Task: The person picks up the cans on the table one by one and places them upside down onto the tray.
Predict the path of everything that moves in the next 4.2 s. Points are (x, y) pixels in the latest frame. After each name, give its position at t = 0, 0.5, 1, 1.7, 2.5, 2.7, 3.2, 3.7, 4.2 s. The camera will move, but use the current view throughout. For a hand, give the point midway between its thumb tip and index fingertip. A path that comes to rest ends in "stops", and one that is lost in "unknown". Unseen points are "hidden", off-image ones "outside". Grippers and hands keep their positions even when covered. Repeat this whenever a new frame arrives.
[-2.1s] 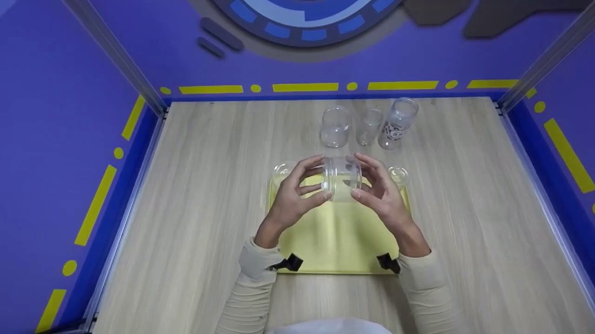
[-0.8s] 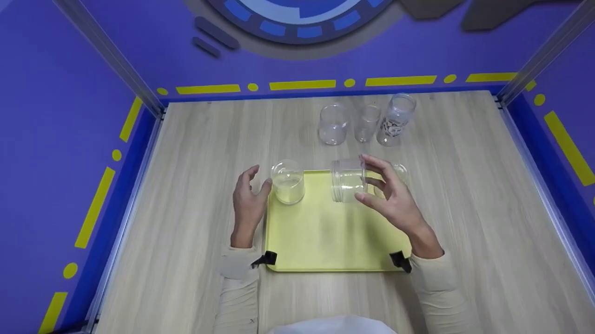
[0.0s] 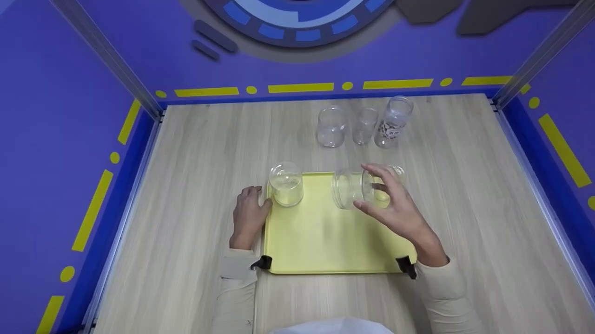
short wide clear plastic jar: (353, 188) (357, 194) (363, 200) (373, 212) (384, 223) (385, 223) (387, 226) stops
right hand: (362, 188) (362, 195) (364, 199) (372, 210) (382, 219) stops

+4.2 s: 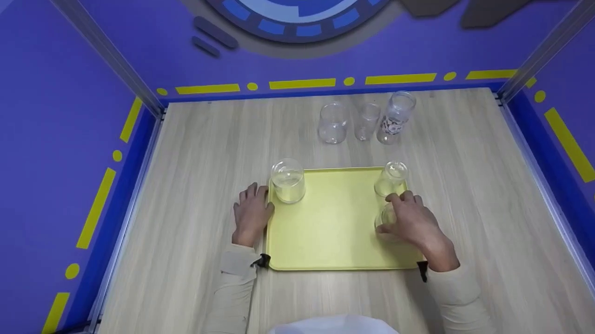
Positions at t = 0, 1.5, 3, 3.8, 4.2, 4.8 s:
right hand: (384, 218) (399, 167) (414, 130) (410, 119) (407, 114) (404, 104)

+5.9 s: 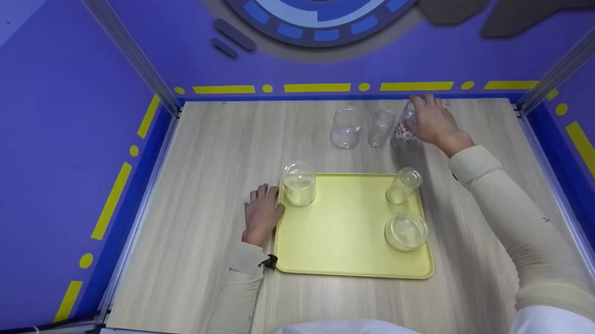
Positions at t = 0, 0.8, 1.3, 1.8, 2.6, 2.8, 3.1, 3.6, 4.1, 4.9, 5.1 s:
tall clear bottle with floral label: (408, 125) (408, 125) (409, 126) (410, 129) (413, 131) (413, 132) (413, 135) (417, 138) (422, 142) (417, 145) (416, 146)
right hand: (411, 112) (413, 113) (414, 115) (416, 120) (421, 123) (423, 124) (423, 128) (432, 131) (442, 136) (448, 142) (449, 143)

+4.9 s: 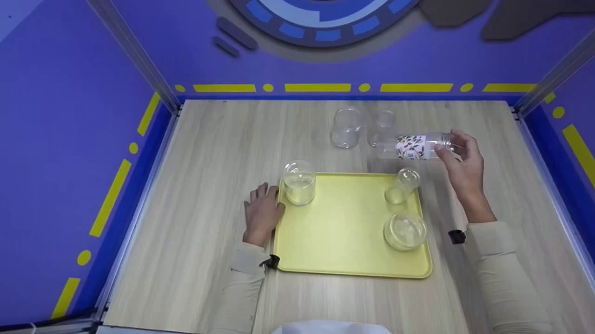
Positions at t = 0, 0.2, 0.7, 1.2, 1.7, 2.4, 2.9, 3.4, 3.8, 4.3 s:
tall clear bottle with floral label: (416, 146) (416, 146) (414, 145) (412, 146) (409, 149) (403, 156) (399, 157) stops
left hand: (283, 198) (283, 198) (283, 198) (283, 198) (283, 198) (283, 199) (283, 200) (280, 188) (278, 177) (288, 164)
right hand: (447, 142) (449, 144) (446, 144) (446, 145) (443, 147) (436, 153) (433, 155) stops

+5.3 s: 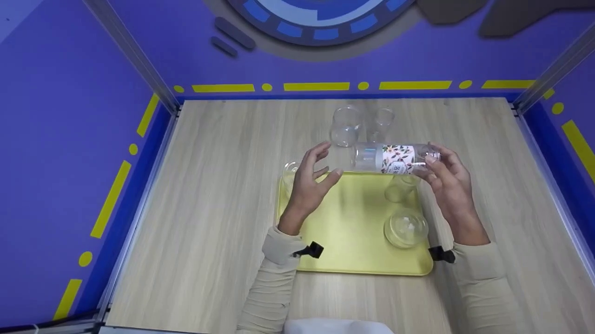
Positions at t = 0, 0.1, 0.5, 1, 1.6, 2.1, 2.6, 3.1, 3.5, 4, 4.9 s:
tall clear bottle with floral label: (397, 159) (397, 159) (396, 159) (394, 160) (394, 161) (390, 163) (380, 161) (363, 163) (354, 164) (339, 173) (325, 186)
left hand: (338, 160) (344, 160) (357, 161) (360, 157) (362, 159) (358, 161) (347, 160) (332, 161) (324, 162) (317, 168) (314, 180)
right hand: (431, 155) (431, 155) (430, 155) (428, 156) (430, 157) (426, 159) (437, 160) (450, 167) (443, 176) (433, 189) (423, 200)

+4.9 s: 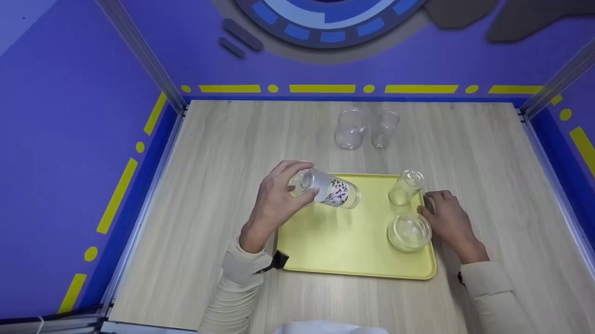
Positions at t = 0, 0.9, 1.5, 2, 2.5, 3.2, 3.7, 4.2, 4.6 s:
tall clear bottle with floral label: (328, 188) (311, 202) (303, 207) (301, 208) (301, 209) (303, 210) stops
left hand: (318, 182) (310, 191) (307, 195) (309, 199) (310, 202) (313, 205) (318, 200) (330, 187) (344, 181)

